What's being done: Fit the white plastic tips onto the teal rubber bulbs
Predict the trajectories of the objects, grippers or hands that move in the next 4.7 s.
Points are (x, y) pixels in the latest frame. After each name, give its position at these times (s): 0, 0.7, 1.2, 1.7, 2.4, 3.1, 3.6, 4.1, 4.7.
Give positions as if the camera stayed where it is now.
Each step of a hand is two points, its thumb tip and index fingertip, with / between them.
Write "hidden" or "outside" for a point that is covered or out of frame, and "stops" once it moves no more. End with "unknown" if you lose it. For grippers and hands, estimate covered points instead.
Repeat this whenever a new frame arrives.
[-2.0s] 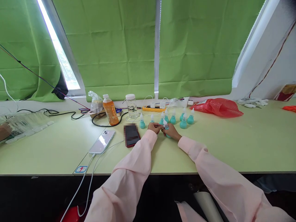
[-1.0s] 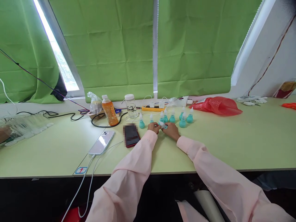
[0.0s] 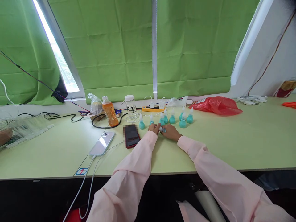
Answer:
teal rubber bulb: (164, 130) (170, 123) (167, 129) (166, 129) (166, 130) (168, 130) (169, 129) (169, 129) hidden
teal rubber bulb: (182, 123) (182, 123) (182, 123) (182, 123) (182, 123) (182, 123) (182, 123) (180, 117) (166, 127)
white plastic tip: (161, 129) (167, 121) (163, 127) (162, 128) (160, 126) (163, 134) stops
white plastic tip: (183, 116) (183, 116) (183, 116) (183, 116) (183, 116) (183, 116) (183, 116) (181, 110) (162, 125)
left hand: (160, 126)/(159, 126) (159, 122)/(156, 121) (163, 129)/(162, 128) (166, 128)/(162, 131) (160, 122)/(160, 121) (161, 126)/(158, 125) (159, 126)/(157, 125) (156, 120)/(156, 125) (162, 123)/(162, 126)
right hand: (161, 132)/(163, 132) (166, 123)/(167, 125) (163, 131)/(165, 132) (162, 131)/(162, 132) (163, 129)/(165, 131) (163, 121)/(164, 123) (180, 115)/(188, 109) (176, 116)/(176, 112) (164, 128)/(163, 127)

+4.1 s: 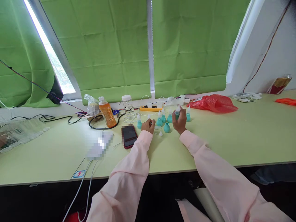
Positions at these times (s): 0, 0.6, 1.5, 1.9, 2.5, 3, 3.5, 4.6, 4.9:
teal rubber bulb: (177, 116) (164, 126) (166, 128) (166, 128) (166, 129) (165, 128) (167, 128) (161, 129) (164, 128)
white plastic tip: (178, 109) (160, 124) (161, 121) (161, 122) (161, 123) (162, 119) (163, 121) (156, 128) (156, 128)
left hand: (154, 120)/(154, 125) (160, 122)/(160, 125) (158, 124)/(158, 121) (160, 122)/(161, 123) (159, 122)/(160, 124) (158, 122)/(159, 123) (158, 125)/(157, 123) (158, 121)/(158, 120) unknown
right hand: (173, 115)/(174, 111) (162, 128)/(161, 127) (161, 121)/(160, 122) (160, 119)/(160, 124) (160, 119)/(161, 125) (163, 116)/(163, 121) (162, 121)/(162, 125) (157, 131)/(160, 132) (159, 129)/(161, 129)

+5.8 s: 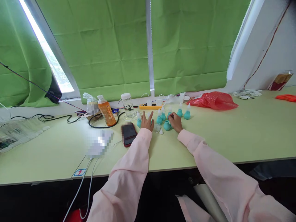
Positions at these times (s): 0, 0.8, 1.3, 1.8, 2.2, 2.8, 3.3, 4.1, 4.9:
white plastic tip: hidden (155, 117) (155, 119) (160, 114) (159, 117) stops
left hand: (153, 120)/(153, 113) (157, 116)/(154, 111) (153, 115)/(154, 117) (155, 120)/(155, 120) (158, 119)/(158, 117) (159, 119)/(158, 118) (155, 117)/(157, 119) (157, 118)/(157, 119) (159, 119)/(158, 119)
right hand: (169, 115)/(169, 118) (158, 124)/(157, 115) (157, 124)/(156, 119) (162, 115)/(160, 118) (160, 117)/(160, 121) (161, 116)/(159, 121) (159, 119)/(159, 120) (160, 118)/(159, 121) (161, 116)/(160, 121)

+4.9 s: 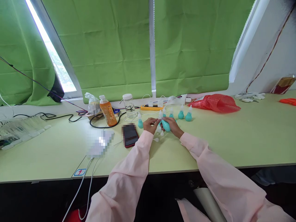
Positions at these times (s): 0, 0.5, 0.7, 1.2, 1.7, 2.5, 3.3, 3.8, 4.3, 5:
left hand: (160, 120)/(160, 121) (153, 117)/(155, 116) (155, 118)/(157, 118) (161, 120)/(160, 120) (160, 120)/(160, 121) (155, 118)/(157, 119) (159, 119)/(158, 118) (159, 120)/(159, 120) (158, 119)/(157, 121) (155, 121)/(155, 120)

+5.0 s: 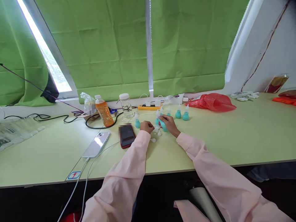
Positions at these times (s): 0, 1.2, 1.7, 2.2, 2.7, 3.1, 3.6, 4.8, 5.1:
teal rubber bulb: (163, 125) (161, 123) (179, 118) (180, 123) stops
teal rubber bulb: (137, 124) (137, 124) (137, 124) (145, 122) (153, 121) (159, 120) (160, 123) stops
white plastic tip: (158, 115) (146, 123) (153, 129) (154, 129) (154, 129) hidden hidden hidden hidden
white plastic tip: (137, 117) (137, 117) (137, 117) (136, 115) (136, 113) (146, 116) (146, 121) hidden hidden
left hand: (152, 121)/(152, 120) (150, 116)/(152, 117) (154, 126)/(151, 126) (143, 119)/(140, 111) (141, 118)/(139, 112) (149, 114)/(146, 114) (151, 119)/(150, 119) (154, 124)/(156, 118) (154, 122)/(157, 121)
right hand: (159, 117)/(158, 121) (154, 125)/(156, 127) (175, 113)/(176, 114) (175, 117)/(175, 116) (174, 115)/(175, 115) (155, 123)/(157, 113) (158, 124)/(158, 121) stops

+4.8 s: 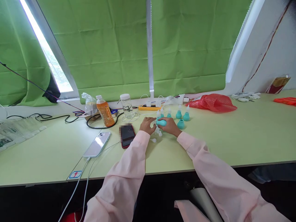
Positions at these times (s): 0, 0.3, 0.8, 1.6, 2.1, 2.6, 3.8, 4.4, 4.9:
teal rubber bulb: (161, 123) (162, 123) (161, 124) (161, 124) (163, 126) (164, 125) (166, 123) (166, 123) (169, 120)
left hand: (154, 124)/(156, 118) (155, 123)/(157, 121) (155, 123)/(156, 123) (156, 122)/(155, 123) (156, 127)/(156, 127) (158, 124)/(156, 126) (158, 124)/(159, 126) (157, 126)/(159, 127) (155, 122)/(155, 121)
right hand: (159, 125)/(158, 122) (160, 126)/(158, 122) (160, 126)/(158, 122) (161, 126)/(158, 122) (163, 128)/(160, 125) (163, 128)/(160, 125) (164, 126)/(162, 123) (165, 127)/(162, 124) (167, 124)/(163, 121)

